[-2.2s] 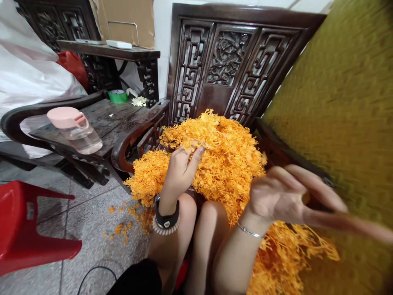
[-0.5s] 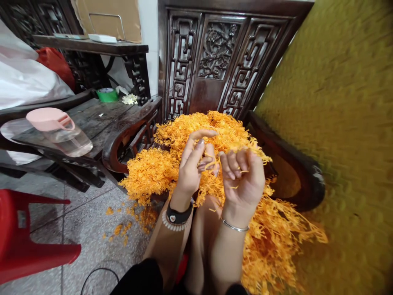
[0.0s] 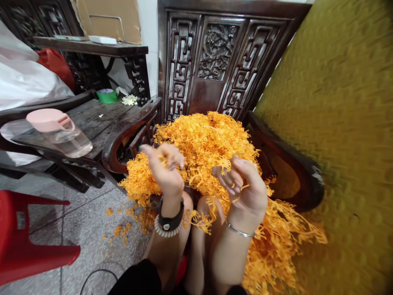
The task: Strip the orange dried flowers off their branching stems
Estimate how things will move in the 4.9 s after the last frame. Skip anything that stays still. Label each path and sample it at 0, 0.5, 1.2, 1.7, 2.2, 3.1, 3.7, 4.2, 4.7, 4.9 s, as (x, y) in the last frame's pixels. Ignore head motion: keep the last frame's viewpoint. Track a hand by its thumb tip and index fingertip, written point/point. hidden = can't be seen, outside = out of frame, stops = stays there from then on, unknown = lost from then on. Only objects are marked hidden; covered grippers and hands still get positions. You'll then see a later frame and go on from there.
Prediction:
orange dried flower branch: (214, 193) (212, 192) (245, 189) (242, 201) (231, 191) (227, 179) (223, 180) (244, 183) (243, 189) (251, 189)
left hand: (136, 149)/(166, 171) (153, 149)/(172, 168) (223, 183)/(216, 209) (187, 158)/(203, 176) (236, 182)/(205, 195) (180, 162)/(194, 188) (222, 171)/(211, 192) (196, 158)/(197, 190) (173, 146)/(172, 172) (161, 148)/(166, 170)
right hand: (232, 158)/(241, 184) (233, 158)/(242, 184) (257, 187)/(253, 201) (272, 185)/(274, 208) (227, 191)/(243, 212) (260, 157)/(229, 168) (231, 164)/(229, 172) (288, 149)/(277, 166) (311, 159)/(307, 170) (316, 170)/(351, 172)

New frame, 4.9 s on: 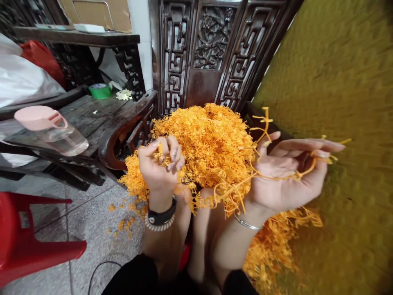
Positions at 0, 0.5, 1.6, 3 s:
orange dried flower branch: (249, 179) (250, 179) (246, 189) (194, 226)
left hand: (157, 141)/(163, 163) (150, 164)/(151, 155) (233, 181)/(226, 191) (164, 143)/(185, 140)
right hand: (314, 157)/(349, 156) (238, 167)/(255, 194) (277, 157)/(309, 174) (197, 197)/(195, 176)

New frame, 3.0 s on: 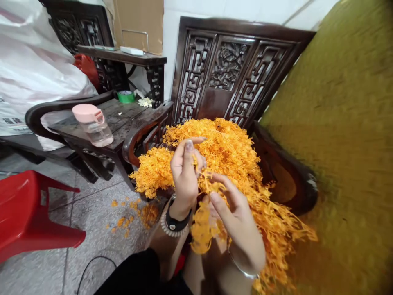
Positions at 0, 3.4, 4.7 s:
orange dried flower branch: (204, 205) (238, 157) (244, 152)
left hand: (190, 142)/(204, 142) (222, 135)/(218, 150) (189, 141)/(187, 137)
right hand: (207, 187)/(207, 171) (352, 172)/(349, 180) (295, 136)/(271, 150)

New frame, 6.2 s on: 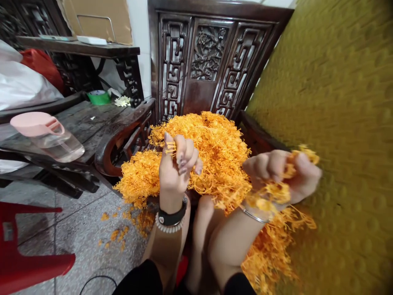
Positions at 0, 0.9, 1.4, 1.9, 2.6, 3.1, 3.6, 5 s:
orange dried flower branch: (279, 184) (218, 172) (257, 183) (236, 168) (231, 153) (224, 159) (223, 157) (231, 144)
left hand: (168, 129)/(178, 160) (218, 165)/(201, 175) (171, 136)/(173, 160) (204, 143)/(210, 158) (209, 145)/(211, 167) (211, 141)/(217, 145) unknown
right hand: (303, 151)/(283, 181) (212, 171)/(223, 184) (311, 153)/(253, 170) unknown

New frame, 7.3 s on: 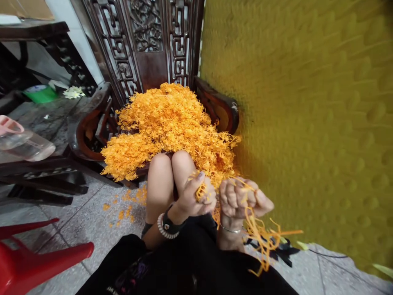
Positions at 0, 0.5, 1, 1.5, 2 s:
orange dried flower branch: (259, 234) (234, 230) hidden hidden hidden
left hand: (200, 167)/(195, 192) (126, 162)/(129, 175) (113, 142)/(115, 139) (123, 149)/(120, 142) (124, 154)/(118, 146)
right hand: (258, 190)/(249, 204) (253, 211)/(245, 219) unknown

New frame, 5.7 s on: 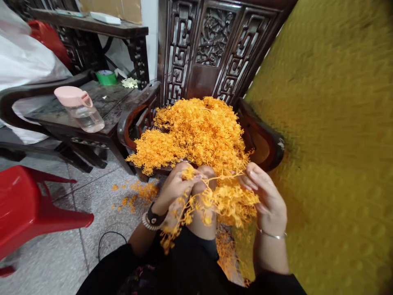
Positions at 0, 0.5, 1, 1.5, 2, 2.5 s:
orange dried flower branch: (193, 201) (190, 199) (209, 230) (211, 212) (195, 186) hidden
bushy orange dried flower sprig: (236, 203) (230, 215) (224, 203) (303, 167) (247, 173) (244, 172)
right hand: (245, 173)/(246, 176) (225, 205)/(226, 206) (235, 178)/(227, 185) (346, 183)/(336, 180) (253, 147)/(258, 160) (251, 144)/(261, 141)

